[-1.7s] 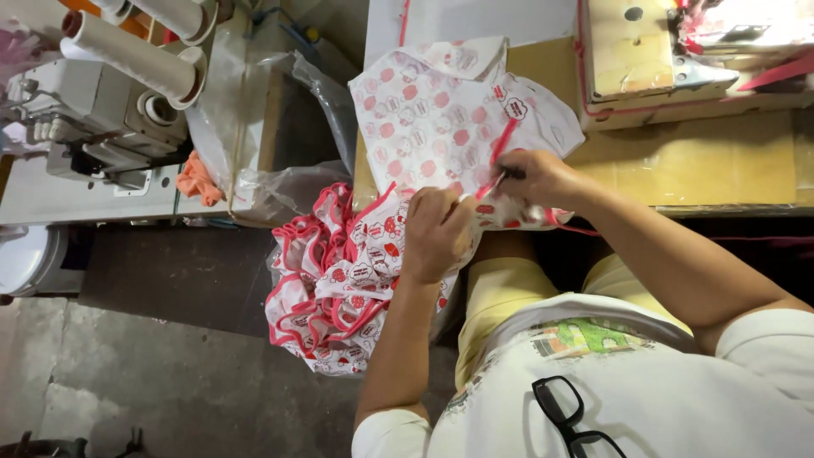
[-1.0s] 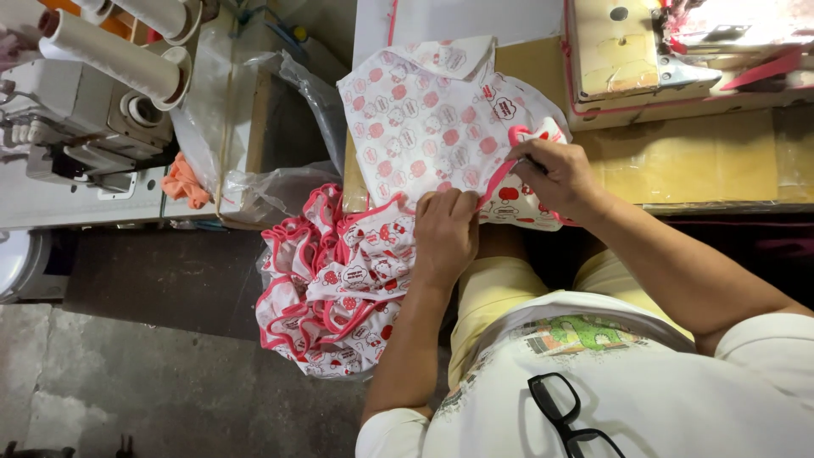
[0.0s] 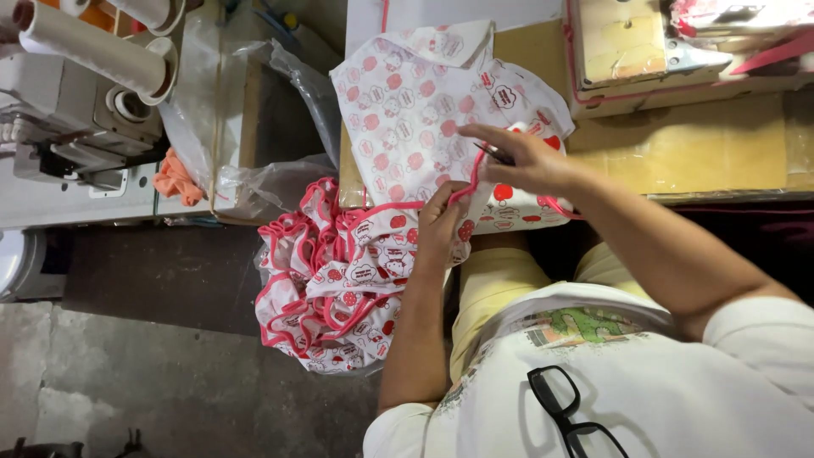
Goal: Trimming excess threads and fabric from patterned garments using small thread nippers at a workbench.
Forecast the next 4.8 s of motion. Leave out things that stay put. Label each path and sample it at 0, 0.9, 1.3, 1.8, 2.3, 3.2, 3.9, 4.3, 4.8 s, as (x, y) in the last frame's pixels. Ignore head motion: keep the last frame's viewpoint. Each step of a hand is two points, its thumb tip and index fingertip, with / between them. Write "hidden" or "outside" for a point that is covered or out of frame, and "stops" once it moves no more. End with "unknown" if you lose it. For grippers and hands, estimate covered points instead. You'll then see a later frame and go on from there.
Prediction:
small black thread nippers: (496, 153) (508, 164) (483, 197) (482, 198) (481, 199) (483, 201) (484, 205) (486, 202) (481, 207)
left hand: (465, 197)/(474, 196) (461, 205)/(465, 192) (462, 201)/(462, 193) (467, 210)/(468, 200) (466, 216)/(468, 205) (461, 210)/(458, 200) (482, 230)/(477, 205) (480, 220)/(480, 215) (470, 212)/(468, 207)
right hand: (486, 169)/(461, 131) (488, 171)/(482, 142) (482, 204)/(476, 189) (480, 202)/(474, 191) (477, 204)/(469, 194) (484, 207)/(479, 196) (481, 211)/(474, 204) (482, 207)/(476, 199) (482, 214)/(477, 204)

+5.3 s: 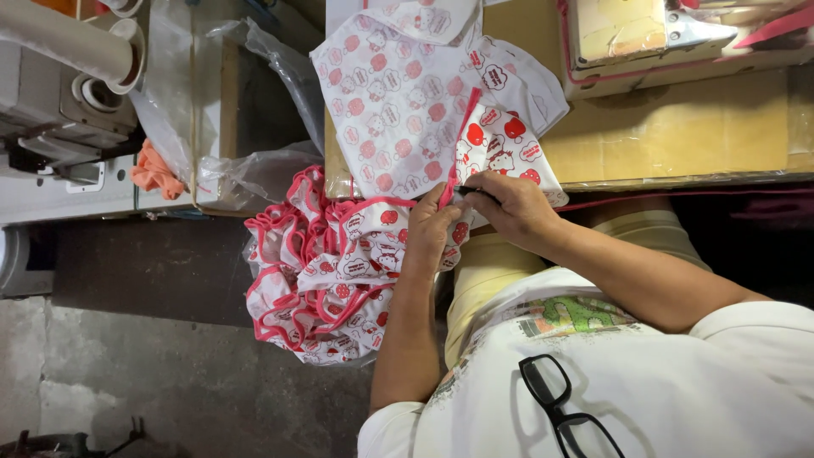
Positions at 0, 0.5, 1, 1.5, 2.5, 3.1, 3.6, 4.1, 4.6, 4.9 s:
small black thread nippers: (471, 191) (468, 193) (472, 194) (473, 196) (473, 196) (504, 182) (511, 180) stops
left hand: (463, 213)/(464, 191) (456, 216)/(463, 194) (463, 211)/(469, 193) (461, 210)/(465, 197) (465, 213)/(469, 192) (468, 217)/(464, 205) (474, 226)/(468, 216) (475, 189)/(475, 194) (486, 184)/(487, 182) (478, 176)/(484, 187)
right hand: (471, 196)/(465, 189) (466, 196)/(459, 189) (470, 199)/(467, 193) (472, 203)/(469, 201) (471, 201)/(468, 197) (485, 204)/(462, 166) (495, 178)/(484, 169) stops

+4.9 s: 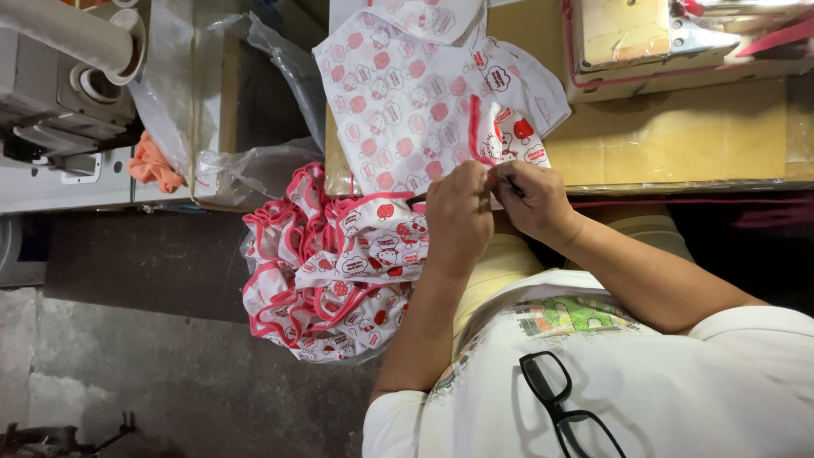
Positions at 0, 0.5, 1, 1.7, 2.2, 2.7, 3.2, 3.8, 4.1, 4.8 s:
white and red patterned garment with pink trim: (473, 168) (472, 183) (476, 172) (473, 188) (458, 204) (479, 189) (479, 180) (454, 186) (445, 185) (450, 169)
small black thread nippers: (513, 186) (517, 182) (514, 189) (526, 176) (532, 159) (530, 168) (520, 171) (540, 132) (549, 135) (498, 133)
left hand: (480, 178)/(486, 189) (451, 173)/(456, 187) (482, 178)/(480, 188) (438, 194)/(435, 204) (356, 255)/(361, 248) (467, 184)/(466, 200) (466, 190)/(467, 205) (232, 392)/(235, 397) (292, 354)/(291, 349) (413, 162)/(415, 155)
right hand: (496, 180)/(489, 176) (494, 176)/(492, 176) (492, 182)/(490, 178) (501, 167)/(498, 165) (506, 153)/(507, 153) (504, 159)/(506, 159) (496, 162)/(494, 162) (515, 127)/(517, 130) (526, 128)/(525, 129) (481, 143)/(461, 102)

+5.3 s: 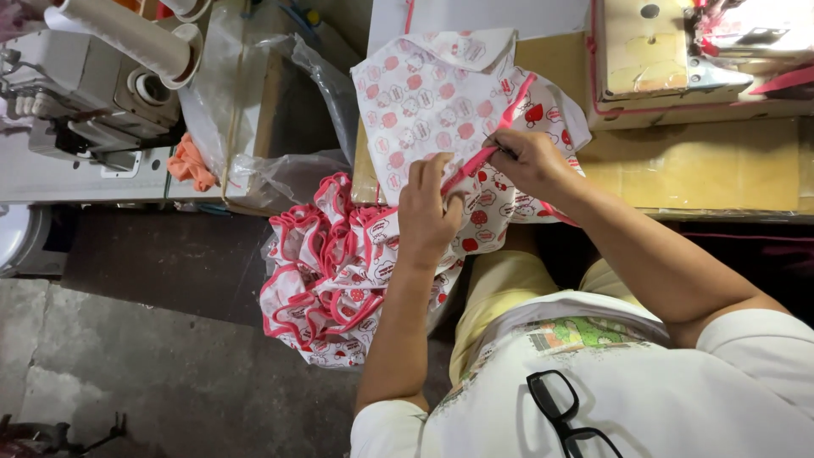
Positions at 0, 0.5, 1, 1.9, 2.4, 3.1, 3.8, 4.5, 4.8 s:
white and red patterned garment with pink trim: (478, 188) (489, 189) (485, 188) (486, 180) stops
small black thread nippers: (506, 151) (509, 149) (502, 164) (488, 192) (491, 194) (489, 197) (484, 200) (490, 193) (485, 200)
left hand: (455, 193)/(453, 162) (484, 175)/(474, 166) (461, 199)/(470, 191) (473, 202)/(469, 197) (481, 211)/(484, 205) (482, 214)/(488, 210) (464, 215)/(469, 193) (491, 222)/(491, 207) (463, 215)/(464, 199)
right hand: (488, 157)/(486, 152) (493, 151)/(505, 158) (510, 157)/(500, 153) (491, 196)/(483, 185) (491, 198)/(482, 187) (486, 203)/(480, 194) (484, 202)/(481, 193) (487, 196)/(481, 188) (486, 205)/(484, 193)

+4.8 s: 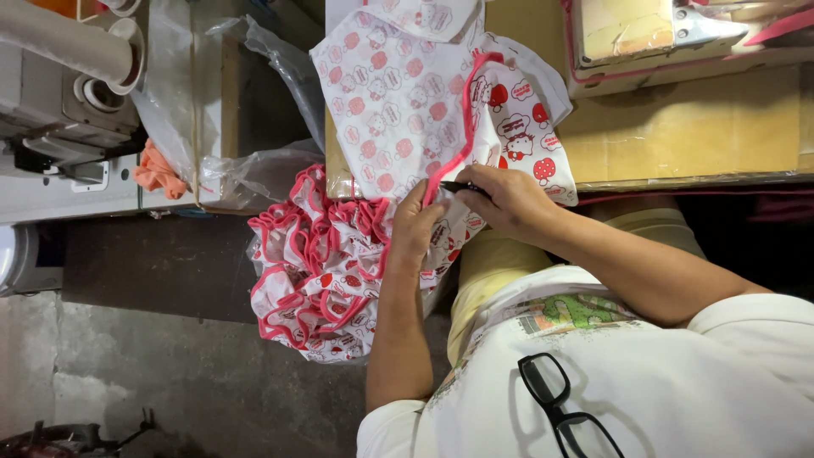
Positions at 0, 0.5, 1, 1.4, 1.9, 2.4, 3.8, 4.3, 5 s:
white and red patterned garment with pink trim: (466, 163) (469, 165) (465, 175) (466, 167) (468, 177) (469, 172) (471, 179) (469, 179) (471, 172)
small black thread nippers: (459, 187) (460, 192) (488, 183) (486, 179) (515, 190) (511, 188) (509, 191) (512, 178) (511, 178)
left hand: (439, 204)/(439, 187) (447, 201)/(450, 192) (446, 214)/(458, 205) (445, 209)/(449, 209) (472, 216)/(457, 199) (471, 209)/(465, 211) (450, 191)/(458, 198) (414, 193)/(416, 199) (471, 179)/(473, 190)
right hand: (461, 193)/(457, 180) (466, 196)/(458, 196) (473, 191)/(468, 177) (465, 188)/(463, 176) (487, 181)/(484, 180) (486, 186)/(484, 180) (483, 190)/(485, 182) (487, 178)/(491, 172) (487, 180)/(492, 172)

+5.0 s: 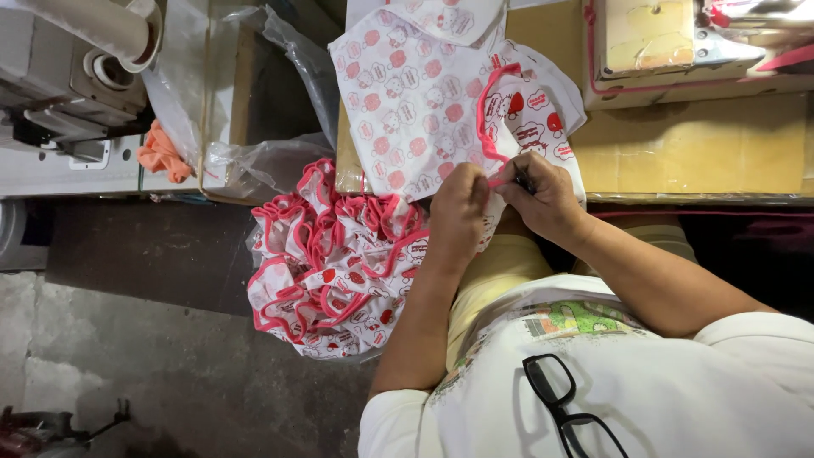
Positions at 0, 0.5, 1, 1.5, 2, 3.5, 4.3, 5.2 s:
small black thread nippers: (524, 182) (529, 170) (529, 169) (527, 176) (524, 179) (536, 135) (483, 182) (487, 168)
left hand: (487, 180)/(488, 191) (458, 173)/(463, 183) (496, 185)/(486, 192) (480, 177)/(484, 198) (459, 174)/(465, 187) (488, 190)/(488, 180) (453, 186)/(455, 187) (464, 196)/(466, 188)
right hand: (500, 182)/(506, 175) (505, 176)/(509, 169) (500, 174)/(506, 166) (503, 176)/(508, 170) (500, 178)/(506, 171) (511, 144)/(513, 131) (482, 187)/(474, 173) (479, 170)/(474, 155)

